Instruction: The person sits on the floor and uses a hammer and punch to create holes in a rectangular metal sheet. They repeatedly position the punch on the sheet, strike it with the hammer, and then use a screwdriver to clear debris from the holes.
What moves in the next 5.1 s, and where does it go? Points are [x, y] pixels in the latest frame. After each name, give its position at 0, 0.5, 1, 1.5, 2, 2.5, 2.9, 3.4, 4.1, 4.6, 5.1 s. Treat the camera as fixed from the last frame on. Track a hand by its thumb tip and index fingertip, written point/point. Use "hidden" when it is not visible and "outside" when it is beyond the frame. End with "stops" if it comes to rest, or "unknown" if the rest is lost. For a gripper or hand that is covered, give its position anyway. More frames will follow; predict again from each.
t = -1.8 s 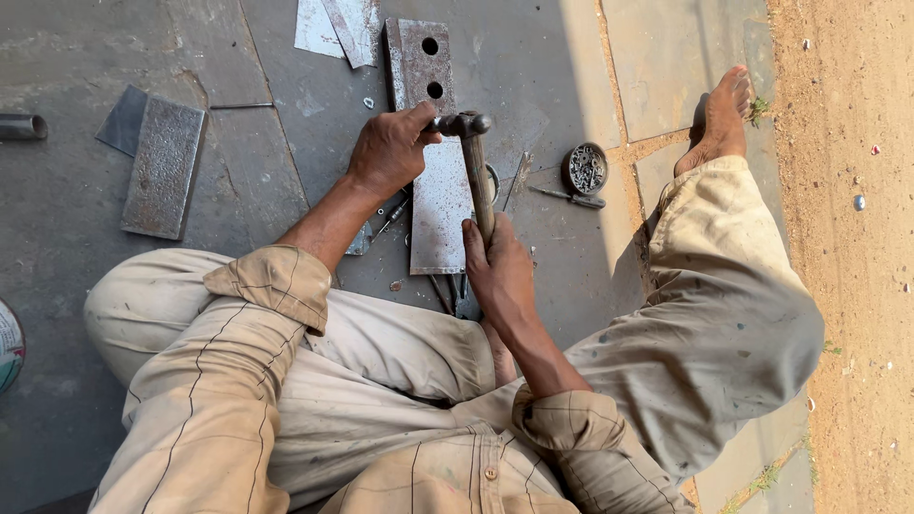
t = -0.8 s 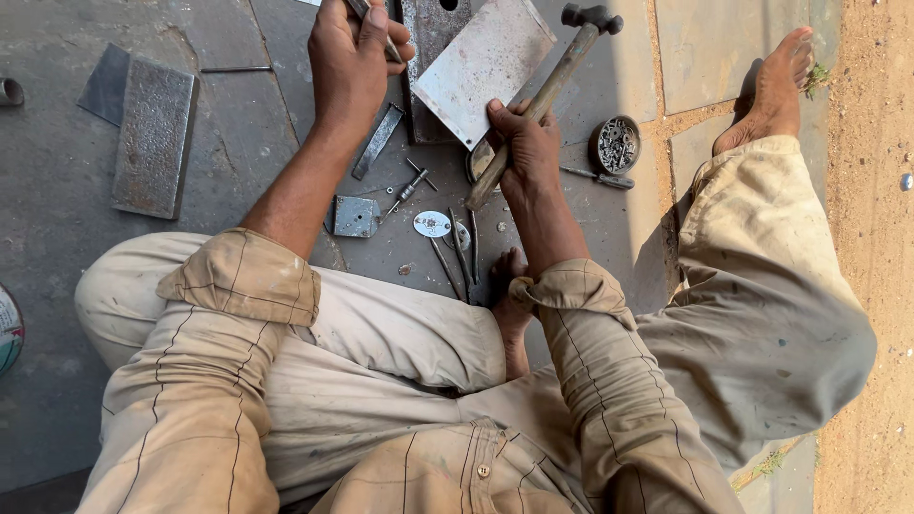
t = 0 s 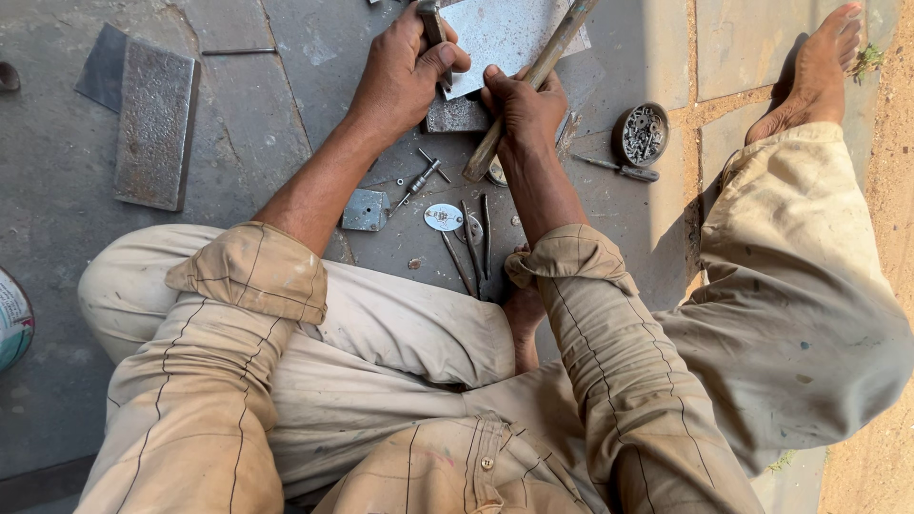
ball-peen hammer with wooden handle: [534, 77] [572, 103] [565, 168] [533, 162] [514, 182] [469, 328] [463, 316] [462, 312] [529, 156] [523, 72] [507, 90]
rectangular metal sheet with corner holes: [511, 31] [503, 39] [503, 39] [503, 39] [503, 39] [503, 39] [503, 44] [487, 49] [371, 43] [373, 40] [372, 13]
pointed steel punch: [434, 40] [438, 51] [465, 84] [471, 86] [469, 86] outside [317, 60] stops
left hand: [459, 44]/[452, 40] [463, 55]/[453, 49] [468, 81]/[456, 74] [466, 87]/[459, 78] [467, 77]/[458, 68] [394, 19]/[375, 22] [419, 37]/[387, 36] [437, 61]/[420, 68] [316, 40]/[255, 25] [307, 40]/[261, 26] outside
right hand: [495, 67]/[517, 73] [535, 91]/[540, 104] [523, 203]/[531, 214] [518, 203]/[526, 224] [511, 210]/[523, 224] [461, 314]/[463, 342] [452, 307]/[453, 337] [452, 305]/[454, 335] [516, 195]/[515, 218] [500, 114]/[506, 143] [497, 126]/[503, 161]

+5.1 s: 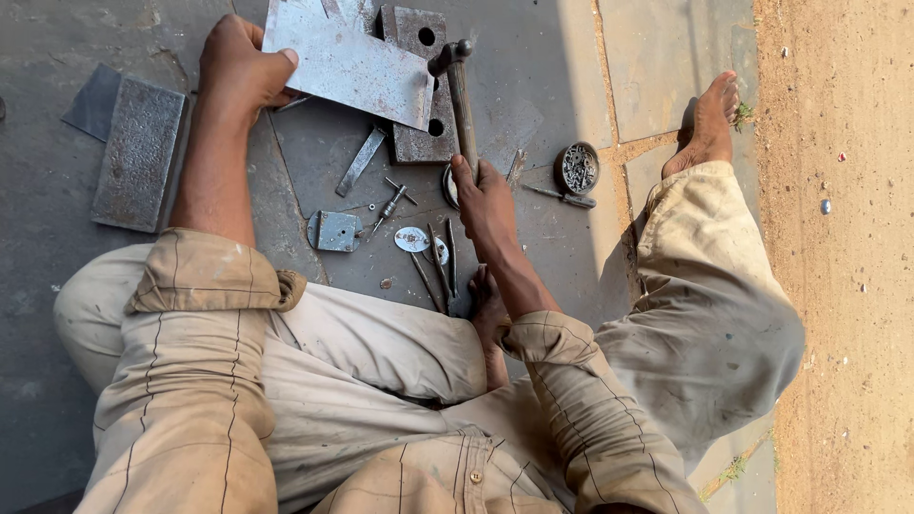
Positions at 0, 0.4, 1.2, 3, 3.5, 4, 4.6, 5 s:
ball-peen hammer with wooden handle: [464, 126] [452, 195] [472, 139] [522, 166] stops
rectangular metal sheet with corner holes: [350, 64] [410, 147] [419, 153] hidden [343, 75] [319, 114] [338, 122] [337, 137]
small T-handle tap wrench: [388, 208] [388, 208] [388, 208] [396, 221] [433, 234] [409, 272] [388, 247] [402, 226]
left hand: [293, 50]/[271, 38] [390, 68]/[376, 55] [412, 132]/[386, 148] unknown
right hand: [456, 158]/[463, 188] [449, 231]/[458, 250] [451, 181]/[459, 203] [407, 232]/[403, 213] [440, 230]/[426, 224] [382, 241]/[395, 249] [369, 249]/[372, 234] [381, 218]/[400, 216]

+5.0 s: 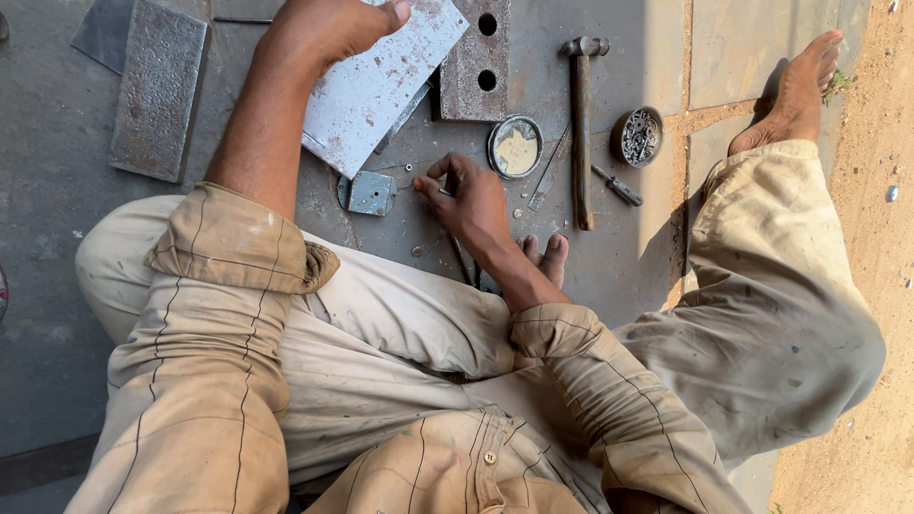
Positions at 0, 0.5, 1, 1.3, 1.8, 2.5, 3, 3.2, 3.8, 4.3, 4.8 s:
rectangular metal sheet with corner holes: [376, 79] [384, 95] [381, 108] [385, 106] [382, 107] [388, 132] [396, 146] [394, 132] [394, 138] [372, 144] [350, 121]
small T-handle tap wrench: [440, 188] [499, 145] [534, 128] [540, 78] [530, 83] [478, 80] [475, 106] [478, 108] [476, 101] [451, 99] [434, 79]
left hand: [404, 12]/[376, 9] [428, 57]/[407, 10] [423, 65]/[387, 44] [426, 62]/[401, 24] [420, 60]/[383, 48] [435, 68]/[405, 65] [437, 98]/[405, 83] [437, 96]/[406, 86] [431, 88]/[398, 76] [415, 96]/[380, 80] [404, 80]/[372, 65]
right hand: [417, 175]/[437, 174] [513, 83]/[501, 100] [582, 91]/[536, 107] [534, 71]/[532, 66] [509, 80]/[510, 66] [495, 89]/[497, 93] [492, 132]/[494, 131] [496, 111]/[501, 122] [481, 112]/[485, 113] [468, 137]/[470, 131] [432, 95]/[441, 98]

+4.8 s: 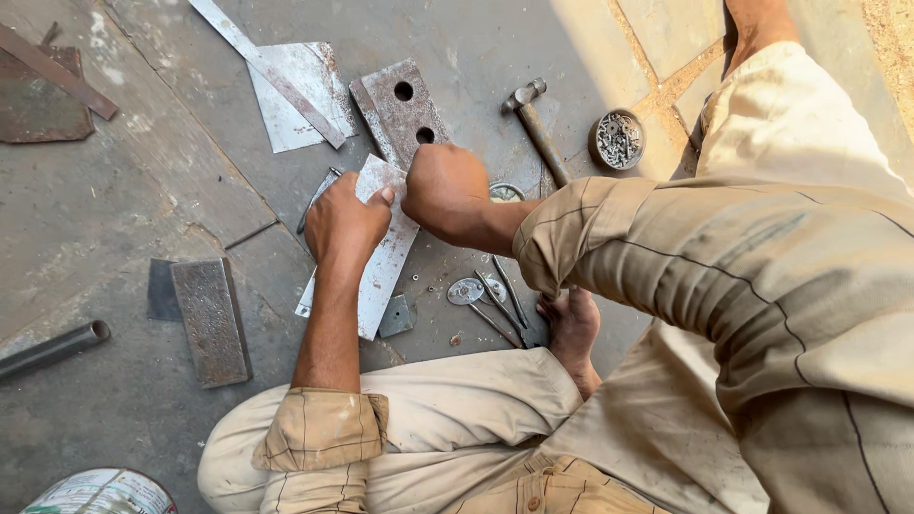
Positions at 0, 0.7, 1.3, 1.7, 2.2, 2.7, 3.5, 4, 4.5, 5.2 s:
rectangular metal sheet with corner holes: [364, 246] [364, 243] [368, 232] [365, 237] [366, 236] [378, 228] stops
small T-handle tap wrench: [414, 183] [412, 179] [406, 170] [417, 168] [413, 182] [435, 170] [438, 185] [433, 168] [448, 176] [449, 176]
left hand: [392, 192]/[363, 190] [388, 187]/[358, 180] [386, 178]/[357, 165] [393, 184]/[366, 173] [396, 185]/[360, 170] [400, 177]/[366, 165] stops
right hand: [420, 193]/[429, 190] [413, 183]/[425, 181] [442, 212]/[401, 176] [449, 194]/[459, 182] [444, 201]/[448, 202] [452, 171]/[458, 167] [441, 180]/[452, 171] [436, 154]/[444, 141] [471, 196]/[411, 165] [448, 187]/[461, 177]

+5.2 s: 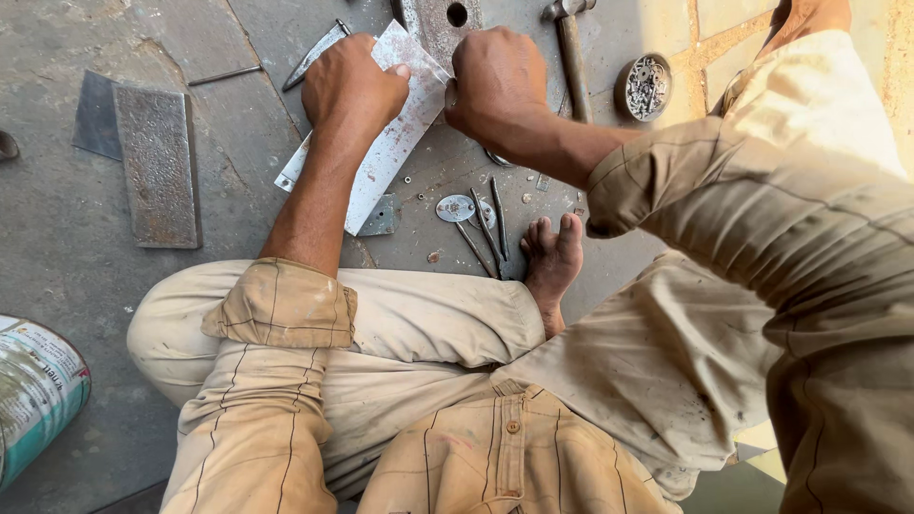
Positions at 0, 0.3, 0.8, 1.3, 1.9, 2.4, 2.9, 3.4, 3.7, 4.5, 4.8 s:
rectangular metal sheet with corner holes: [371, 128] [372, 127] [367, 128] [371, 124] [369, 127] [374, 124] [375, 123] [486, 129] [515, 145] [517, 161] [505, 149]
small T-handle tap wrench: [460, 81] [467, 74] [462, 83] [465, 76] [467, 78] [470, 74] [470, 73] [572, 104] [598, 123] [591, 147] [586, 132]
left hand: [403, 78]/[366, 51] [401, 75]/[364, 49] [401, 73]/[359, 42] [404, 70]/[364, 41] [402, 68]/[359, 39] [408, 67]/[366, 44] [409, 65]/[369, 46] [485, 130]/[467, 136] [493, 163]/[491, 171] [497, 183]/[500, 186] [513, 152]/[494, 128]
right hand: [456, 95]/[473, 86] [454, 107]/[492, 67] [446, 89]/[486, 59] [453, 111]/[463, 55] [462, 118]/[483, 84] [464, 101]/[465, 19] [460, 46]/[498, 56] [573, 165]/[598, 110] [596, 177]/[631, 126] [641, 131]/[594, 156] [591, 161]/[592, 119]

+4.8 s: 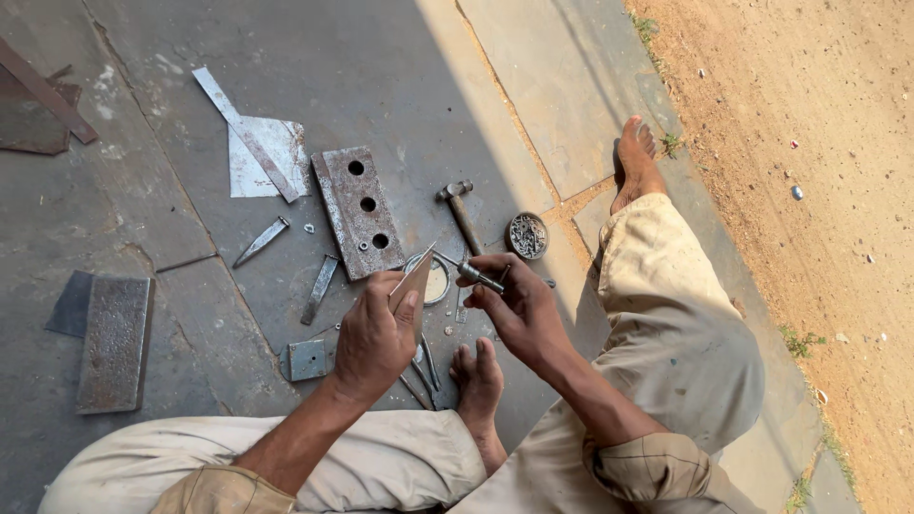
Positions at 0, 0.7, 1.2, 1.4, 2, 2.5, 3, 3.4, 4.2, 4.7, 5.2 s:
rectangular metal sheet with corner holes: [410, 293] [406, 350] [393, 353] [383, 342] [384, 351] [353, 338] [430, 260] [373, 230] [318, 301] [320, 297] [329, 293]
small T-handle tap wrench: [471, 273] [465, 281] [453, 282] [443, 267] [451, 280] [483, 285] [499, 285] [423, 294] [425, 356] [434, 346] [389, 238]
left hand: [418, 295]/[398, 278] [408, 298]/[384, 271] [400, 299]/[385, 278] [388, 291]/[369, 263] [394, 298]/[377, 276] [368, 280]/[369, 263] [313, 218]/[376, 227] [324, 219]/[338, 201] [338, 259]/[326, 258] [341, 258]/[326, 256] [350, 250]/[314, 244]
right hand: [480, 294]/[473, 263] [482, 301]/[472, 269] [479, 310]/[464, 297] [481, 283]/[477, 255] [475, 281]/[463, 272] [475, 291]/[464, 282] [512, 256]/[507, 266] [444, 288]/[434, 292] [444, 346]/[420, 349] [452, 331]/[427, 336] [384, 238]/[382, 230]

